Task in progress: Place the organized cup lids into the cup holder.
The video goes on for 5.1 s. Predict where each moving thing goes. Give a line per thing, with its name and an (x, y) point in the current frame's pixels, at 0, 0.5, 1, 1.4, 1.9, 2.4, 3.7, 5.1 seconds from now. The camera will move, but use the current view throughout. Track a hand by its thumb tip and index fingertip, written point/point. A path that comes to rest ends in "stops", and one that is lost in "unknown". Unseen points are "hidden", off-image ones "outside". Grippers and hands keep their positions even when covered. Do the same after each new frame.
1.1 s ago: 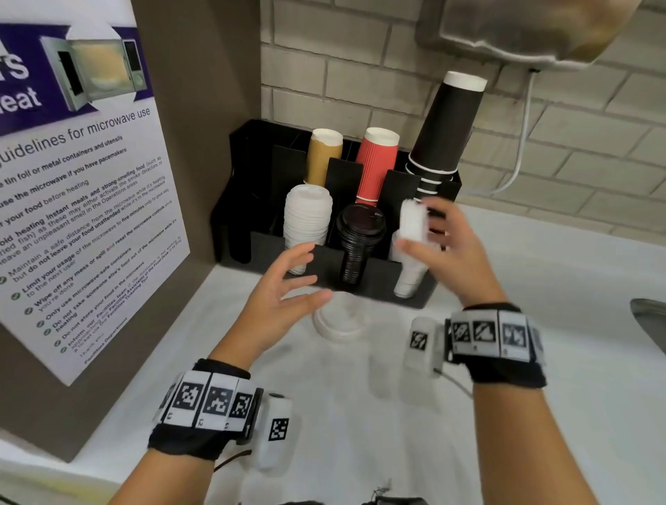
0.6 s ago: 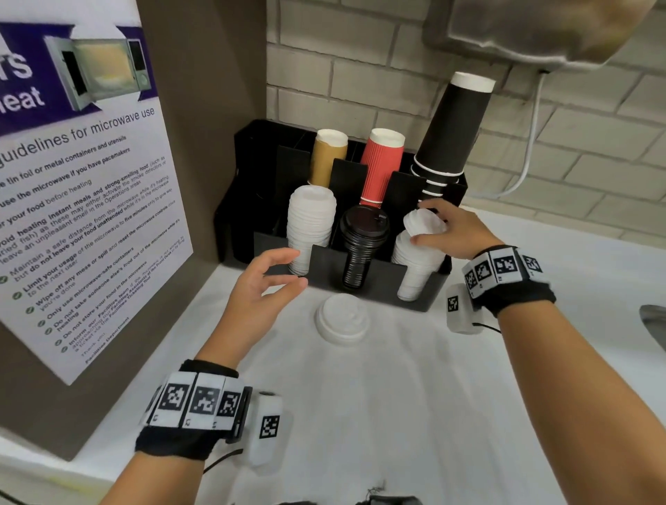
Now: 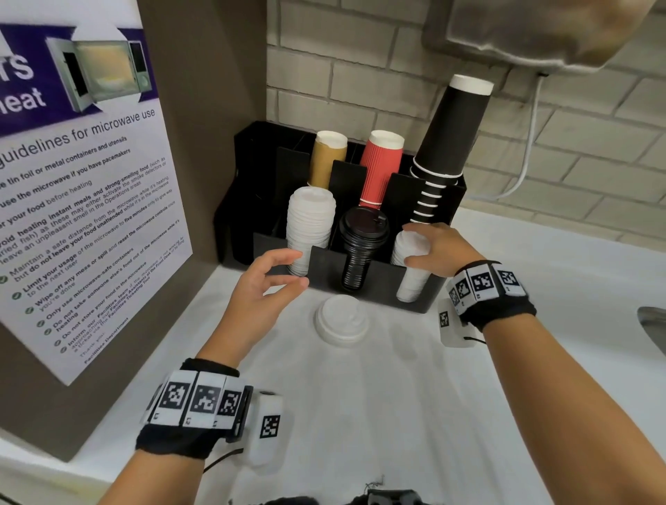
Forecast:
small stack of white cup lids: (342, 319) (342, 319) (328, 319) (332, 318) (344, 284) (346, 290) (414, 230) (410, 237)
left hand: (304, 280)/(302, 255) (306, 280)/(304, 253) (302, 280)/(301, 255) (295, 279)/(293, 254) (354, 326)/(334, 244) (352, 330)/(342, 250) (316, 286)/(314, 258) (341, 295)/(337, 245)
right hand: (407, 262)/(406, 225) (419, 268)/(415, 236) (329, 345)/(321, 292) (334, 348)/(328, 295) (333, 311)/(335, 247) (346, 310)/(342, 252) (405, 247)/(406, 211) (401, 256)/(409, 215)

